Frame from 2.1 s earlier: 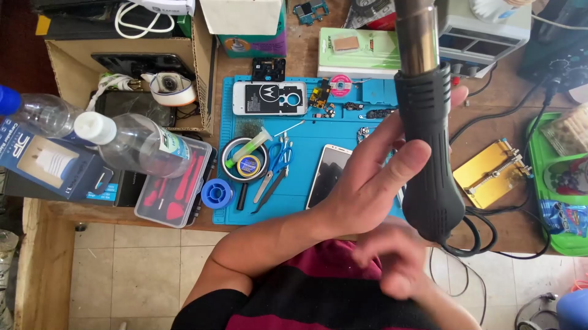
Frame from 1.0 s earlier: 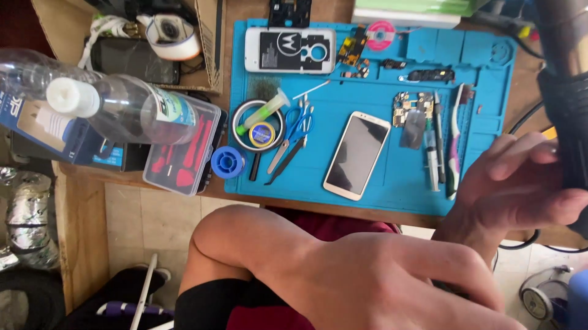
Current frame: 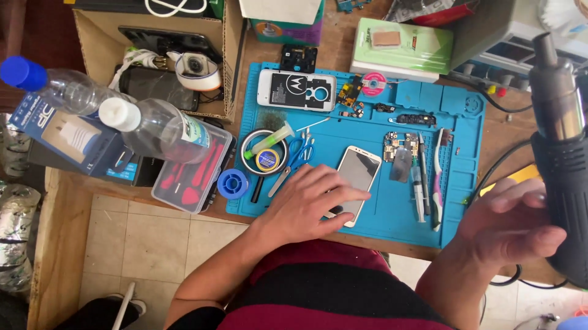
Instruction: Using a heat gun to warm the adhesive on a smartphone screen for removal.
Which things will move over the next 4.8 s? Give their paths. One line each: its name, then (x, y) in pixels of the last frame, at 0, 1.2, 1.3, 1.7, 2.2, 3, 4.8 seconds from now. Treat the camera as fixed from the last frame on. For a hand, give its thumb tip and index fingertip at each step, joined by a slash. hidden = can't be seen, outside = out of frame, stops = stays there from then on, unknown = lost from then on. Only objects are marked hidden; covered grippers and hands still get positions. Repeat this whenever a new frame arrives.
black heat gun: (565, 160) (511, 180) (510, 181) (513, 184) (519, 180) (510, 189) hidden
left hand: (352, 213)/(366, 196) (358, 236)/(376, 164) (359, 236)/(376, 164) (357, 236)/(372, 160) (360, 234)/(373, 164) (362, 232)/(376, 164) (313, 203)/(316, 211)
right hand: (558, 237)/(530, 199) (533, 234)/(559, 201) (532, 235)/(558, 205) (539, 240)/(564, 207) (544, 236)/(566, 207) (536, 236)/(558, 209) unknown

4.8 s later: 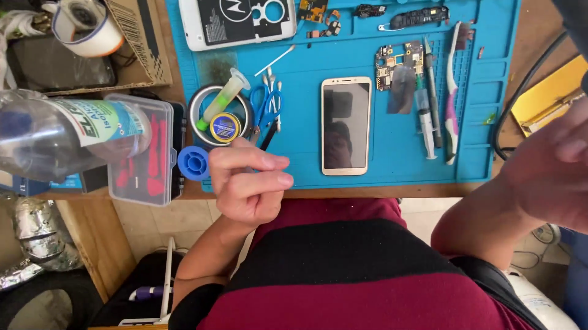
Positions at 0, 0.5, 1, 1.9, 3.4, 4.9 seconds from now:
black heat gun: hidden hidden (484, 204) (478, 208) (469, 207) (421, 212)
left hand: (282, 168)/(286, 180) (266, 188)/(290, 189) (269, 181)/(274, 180) (269, 162)/(285, 177) (280, 174)/(283, 173) (273, 172)/(286, 172)

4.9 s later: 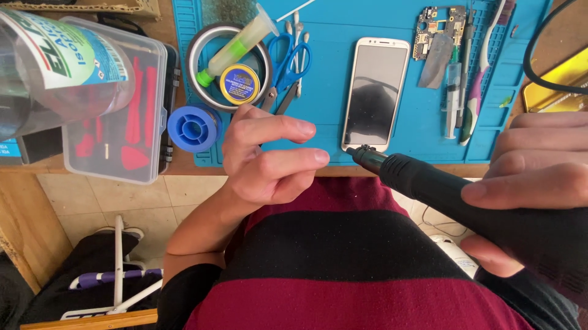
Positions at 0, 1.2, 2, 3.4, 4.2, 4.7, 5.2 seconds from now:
black heat gun: (473, 204) (464, 190) (468, 175) (470, 156) (476, 146) (474, 137) (477, 131)
left hand: (307, 153)/(322, 154) (304, 146)/(322, 153) (293, 131)/(313, 160) (300, 156)/(316, 160) stops
right hand: (461, 255)/(469, 186) (450, 240)/(459, 168) (458, 231)/(455, 153) (458, 209)/(460, 139) (473, 204)/(472, 123) (482, 191)/(475, 115) (491, 189)/(481, 109)

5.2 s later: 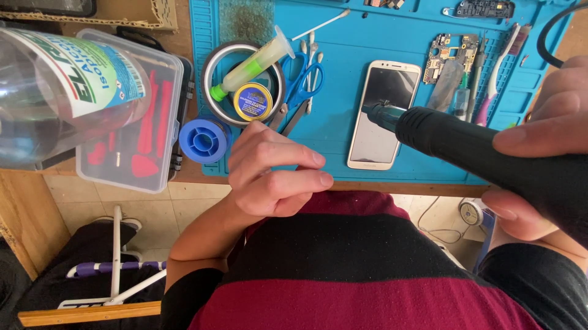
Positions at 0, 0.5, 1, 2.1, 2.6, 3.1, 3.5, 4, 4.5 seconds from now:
black heat gun: (489, 153) (491, 141) (493, 136) (499, 89) (506, 90) (514, 91) (523, 92) (534, 94) (558, 96)
left hand: (315, 171)/(328, 176) (313, 175)/(329, 175) (311, 175)/(328, 177) (310, 173)/(327, 176) (311, 174)/(327, 177) (313, 174)/(327, 174) (334, 176)/(345, 174) (354, 160)/(369, 167) (364, 156)/(372, 165)
right hand: (499, 212)/(495, 131) (529, 170)/(498, 105) (537, 172)/(510, 116) (550, 149)/(528, 79) unknown

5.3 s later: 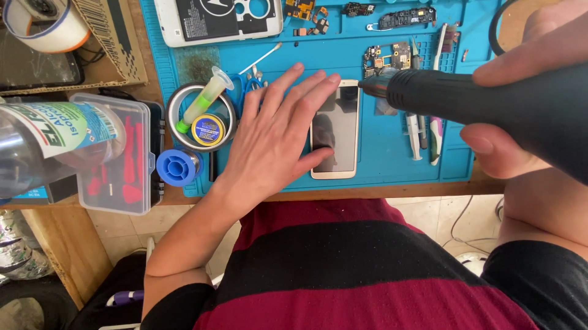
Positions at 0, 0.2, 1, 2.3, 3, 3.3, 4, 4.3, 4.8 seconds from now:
black heat gun: (485, 102) (476, 101) (452, 102) (468, 104) (472, 103) (474, 105) (478, 105) stops
left hand: (329, 151)/(332, 79) (328, 158)/(332, 85) (293, 151)/(311, 151) (273, 137)/(274, 142) (281, 139)/(285, 153) (267, 135)/(287, 153) (267, 134)/(283, 153) (278, 140)/(283, 153) (264, 137)/(283, 152)
right hand: (463, 137)/(477, 73) (456, 136)/(468, 67) (397, 131)/(422, 72) (412, 130)/(437, 67) (428, 133)/(445, 67) (427, 136)/(449, 64) (443, 141)/(453, 69) stops

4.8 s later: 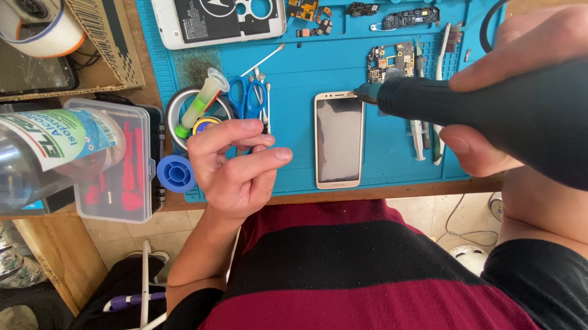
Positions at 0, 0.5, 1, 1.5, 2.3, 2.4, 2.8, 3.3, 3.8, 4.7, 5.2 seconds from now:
black heat gun: (481, 106) (484, 109) (485, 113) (487, 121) (483, 133) (483, 135) (483, 139) (483, 158) (481, 165) (479, 181) (478, 186)
left hand: (262, 142)/(283, 157) (269, 137)/(284, 157) (264, 140)/(280, 155) (266, 141)/(277, 155) (266, 138)/(277, 156) (267, 139)/(277, 155) (268, 141)/(277, 154) (268, 141)/(279, 154) (267, 137)/(279, 156) (269, 136)/(285, 158) (272, 134)/(287, 156)
right hand: (447, 140)/(458, 68) (449, 142)/(461, 72) (452, 142)/(467, 71) (452, 152)/(469, 87) (449, 162)/(465, 98) (447, 164)/(465, 102) (446, 170)/(465, 108) (462, 197)/(461, 123) (453, 201)/(462, 138) (452, 218)/(455, 146) (457, 225)/(458, 151)

